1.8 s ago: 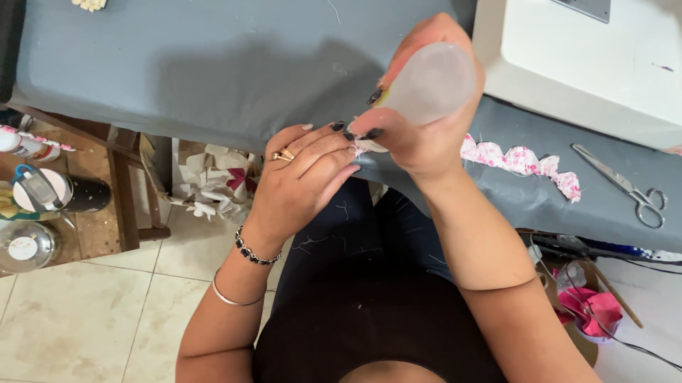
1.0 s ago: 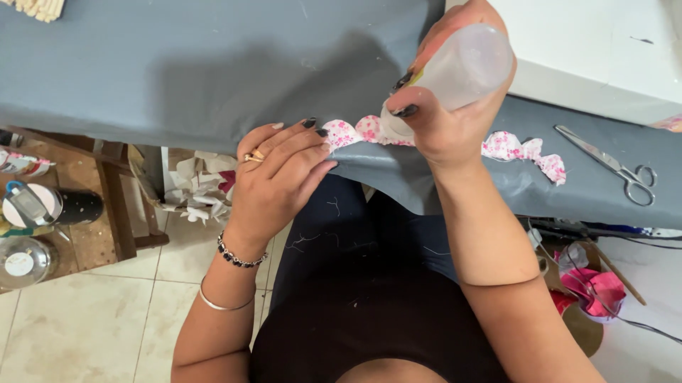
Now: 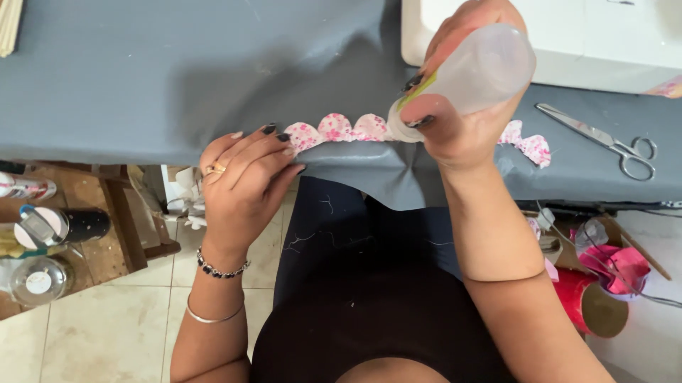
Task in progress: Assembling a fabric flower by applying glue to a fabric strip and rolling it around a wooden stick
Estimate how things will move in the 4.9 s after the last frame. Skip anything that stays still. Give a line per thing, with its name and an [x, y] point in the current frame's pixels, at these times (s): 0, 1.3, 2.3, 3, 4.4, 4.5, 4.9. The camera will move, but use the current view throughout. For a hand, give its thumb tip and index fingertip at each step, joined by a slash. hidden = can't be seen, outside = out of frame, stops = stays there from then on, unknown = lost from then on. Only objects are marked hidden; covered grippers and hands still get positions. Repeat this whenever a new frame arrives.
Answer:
clear plastic glue bottle: [469, 79] [566, 86] [654, 95] outside outside outside outside
pink floral scalloped fabric strip: [386, 130] [386, 130] [386, 130] [386, 130] [386, 130] [386, 130] [396, 156]
left hand: [298, 160]/[286, 159] [299, 160]/[282, 159] [298, 162]/[279, 164] [291, 162]/[272, 163] stops
right hand: [404, 112]/[440, 58] [514, 94]/[529, 69] [623, 109]/[623, 69] outside/[659, 86] outside outside outside

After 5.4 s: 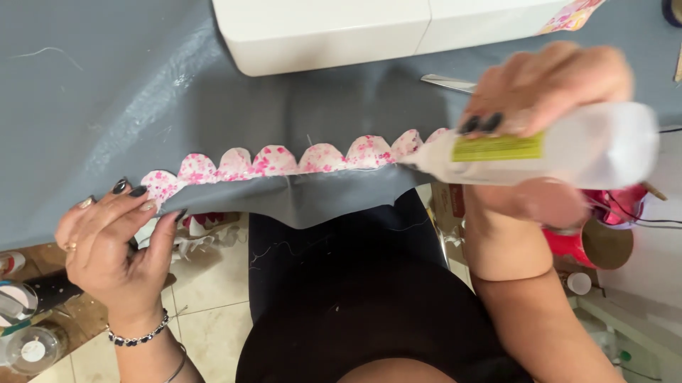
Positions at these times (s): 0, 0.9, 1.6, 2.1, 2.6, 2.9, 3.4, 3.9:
clear plastic glue bottle: [538, 149] [555, 122] [459, 118] [512, 100] [615, 104] [591, 94] [378, 184] outside
pink floral scalloped fabric strip: [304, 161] [301, 162] [292, 163] [270, 167] [259, 170] [347, 134] [296, 159] [296, 159]
left hand: [173, 208]/[150, 215] [181, 211]/[153, 207] [316, 240]/[291, 210] [430, 221]/[379, 114] [417, 212]/[367, 110] [407, 230]/[360, 170] [391, 242]/[395, 184] outside
right hand: [560, 227]/[529, 122] [646, 154]/[583, 79] [442, 146]/[442, 88] [545, 103]/[516, 63] outside/[655, 86] [645, 121]/[632, 78] [411, 234]/[414, 236] [535, 77]/[547, 92]

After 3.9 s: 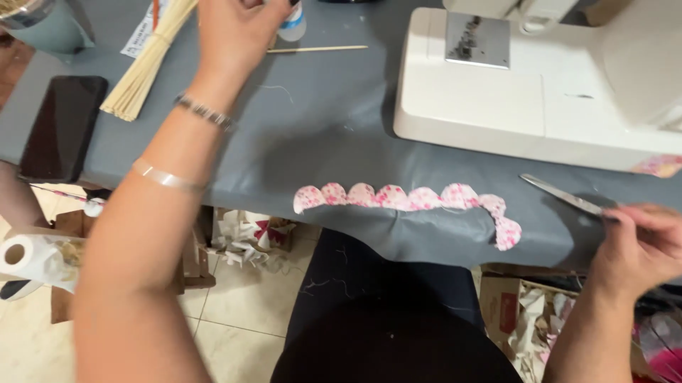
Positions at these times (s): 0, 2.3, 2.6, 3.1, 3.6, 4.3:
thin wooden stick: [317, 49] hidden [311, 254] [332, 242] [331, 246] [324, 251]
right hand: [618, 206]/[629, 220] [509, 269]/[522, 226] [352, 289]/[354, 272] [360, 279]/[347, 248] [359, 280]/[345, 251] [367, 283]/[352, 257]

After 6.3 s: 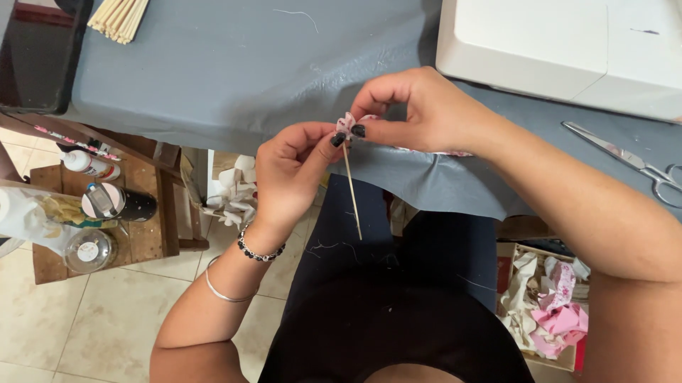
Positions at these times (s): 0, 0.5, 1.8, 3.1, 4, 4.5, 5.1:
pink floral scalloped fabric strip: [403, 148] [410, 150] [370, 126] [358, 135] [350, 138] [346, 137] [350, 142]
left hand: [337, 135]/[340, 131] [341, 136]/[340, 132] [346, 140]/[347, 134] [348, 144]/[345, 138] [341, 148]/[339, 140] [343, 148]/[336, 141] [345, 154]/[339, 148]
right hand: [361, 129]/[355, 130] [357, 136]/[349, 132] [358, 141]/[351, 130] [361, 133]/[353, 134] [365, 141]/[354, 136] [359, 145]/[353, 140] [358, 149]/[352, 149]

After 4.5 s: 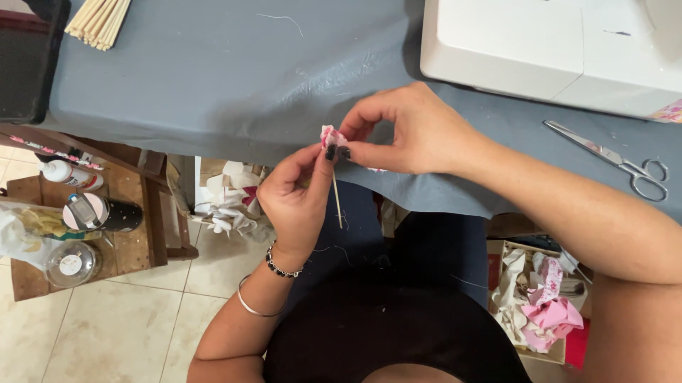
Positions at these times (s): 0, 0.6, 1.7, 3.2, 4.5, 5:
pink floral scalloped fabric strip: [335, 139] [338, 144] [381, 168] [358, 187] [502, 124] [453, 119]
thin wooden stick: [336, 188] [337, 186] [335, 208] [337, 197] [400, 189] [378, 194]
left hand: [331, 150]/[324, 144] [334, 155]/[328, 150] [336, 160]/[340, 148] [334, 157]/[329, 149] [411, 120]/[411, 120] [388, 138]/[386, 132]
right hand: [347, 147]/[341, 142] [347, 150]/[340, 151] [348, 151]/[341, 147] [352, 150]/[341, 146] [551, 187]/[580, 104] [440, 121]/[405, 97]

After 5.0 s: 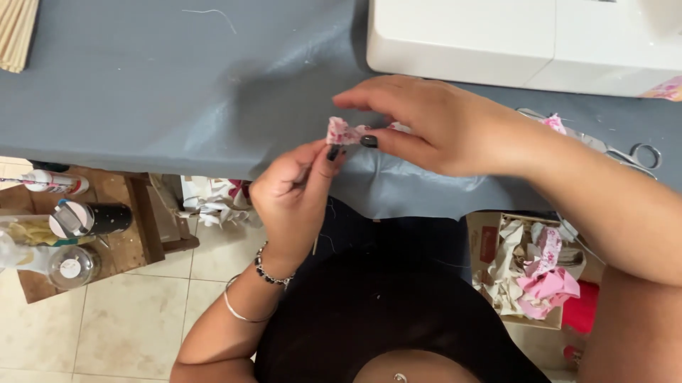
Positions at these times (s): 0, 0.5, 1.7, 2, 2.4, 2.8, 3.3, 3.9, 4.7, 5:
pink floral scalloped fabric strip: [396, 128] [340, 131] [349, 135] [350, 140] [347, 145] [368, 154] [354, 143] [355, 145] [362, 143] [363, 144]
thin wooden stick: [323, 213] hidden [343, 173] [337, 205] [338, 212] [337, 212] [332, 210] [330, 205] [335, 204] [334, 199]
left hand: [328, 152]/[328, 143] [332, 152]/[328, 145] [345, 166]/[339, 145] [347, 171]/[332, 145] [342, 165]/[341, 145] [341, 163]/[340, 153] [332, 160]/[333, 150] [329, 154]/[327, 143] [330, 159]/[327, 150] [334, 163]/[329, 156]
right hand: [376, 135]/[340, 106] [360, 139]/[349, 138] [361, 144]/[360, 146] [360, 151]/[355, 148] [349, 154]/[348, 150] [351, 145]/[347, 142] [362, 129]/[334, 129] [354, 132]/[337, 132] [357, 149]/[336, 149] [349, 156]/[340, 156]

